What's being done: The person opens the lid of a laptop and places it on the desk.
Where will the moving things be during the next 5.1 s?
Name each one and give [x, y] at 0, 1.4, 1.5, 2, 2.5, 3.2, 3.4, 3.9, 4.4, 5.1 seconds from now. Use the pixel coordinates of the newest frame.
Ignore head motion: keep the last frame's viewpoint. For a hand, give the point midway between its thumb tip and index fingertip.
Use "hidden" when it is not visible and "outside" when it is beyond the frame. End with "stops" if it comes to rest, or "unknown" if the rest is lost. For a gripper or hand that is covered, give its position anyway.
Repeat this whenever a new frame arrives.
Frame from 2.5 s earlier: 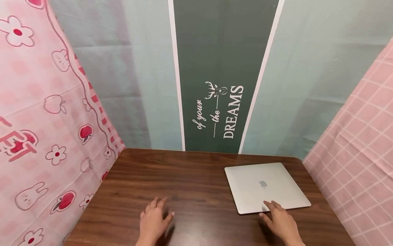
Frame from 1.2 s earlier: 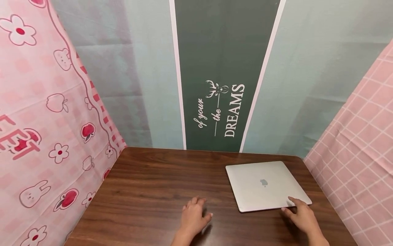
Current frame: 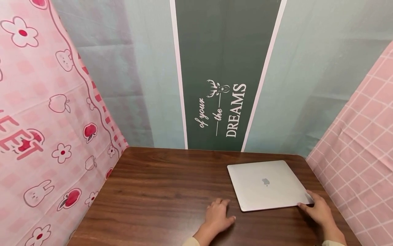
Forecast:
silver laptop: [268, 184] [269, 185] [269, 185] [268, 185] [265, 185] [264, 187] [264, 188] [262, 189] [261, 190] [256, 192]
left hand: [236, 212] [248, 209] [248, 209] [247, 208] [242, 205] [241, 206] [239, 207] [237, 209] [235, 209] [229, 211]

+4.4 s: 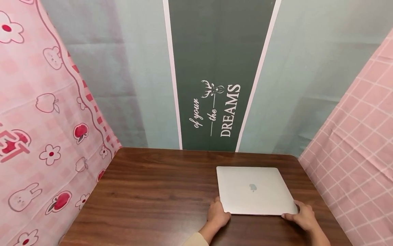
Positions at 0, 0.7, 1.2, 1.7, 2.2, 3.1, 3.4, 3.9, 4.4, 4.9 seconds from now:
silver laptop: [255, 190] [250, 192] [246, 193] [243, 194] [238, 195] [230, 195] [228, 195] [223, 195] [218, 195] [214, 195]
left hand: [229, 210] [223, 211] [218, 211] [214, 213] [210, 214] [201, 214] [199, 214] [194, 214] [187, 214] [183, 214]
right hand: [296, 211] [290, 215] [286, 216] [283, 218] [278, 218] [270, 218] [267, 218] [262, 218] [256, 218] [251, 219]

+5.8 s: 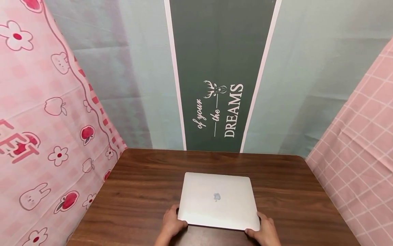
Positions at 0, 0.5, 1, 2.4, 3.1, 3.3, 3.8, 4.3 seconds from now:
right hand: [257, 226] [257, 228] [236, 215] [215, 226] [215, 226] [215, 226] [215, 225] [215, 223]

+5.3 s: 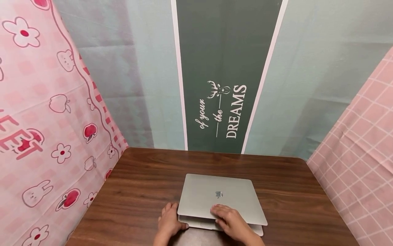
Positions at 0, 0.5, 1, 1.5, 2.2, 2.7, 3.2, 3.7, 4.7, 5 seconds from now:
right hand: [217, 219] [218, 215] [219, 206] [220, 196] [221, 185] [221, 180] [222, 177] [222, 173] [221, 164] [222, 162]

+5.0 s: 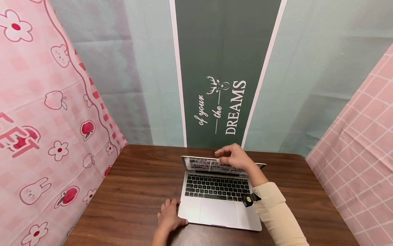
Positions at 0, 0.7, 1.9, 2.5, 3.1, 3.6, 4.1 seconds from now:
silver laptop: [219, 192] [220, 189] [220, 184] [221, 183] [220, 185] [220, 185] hidden
right hand: [221, 159] [221, 150] [223, 139] [225, 138] [249, 142] [260, 143] unknown

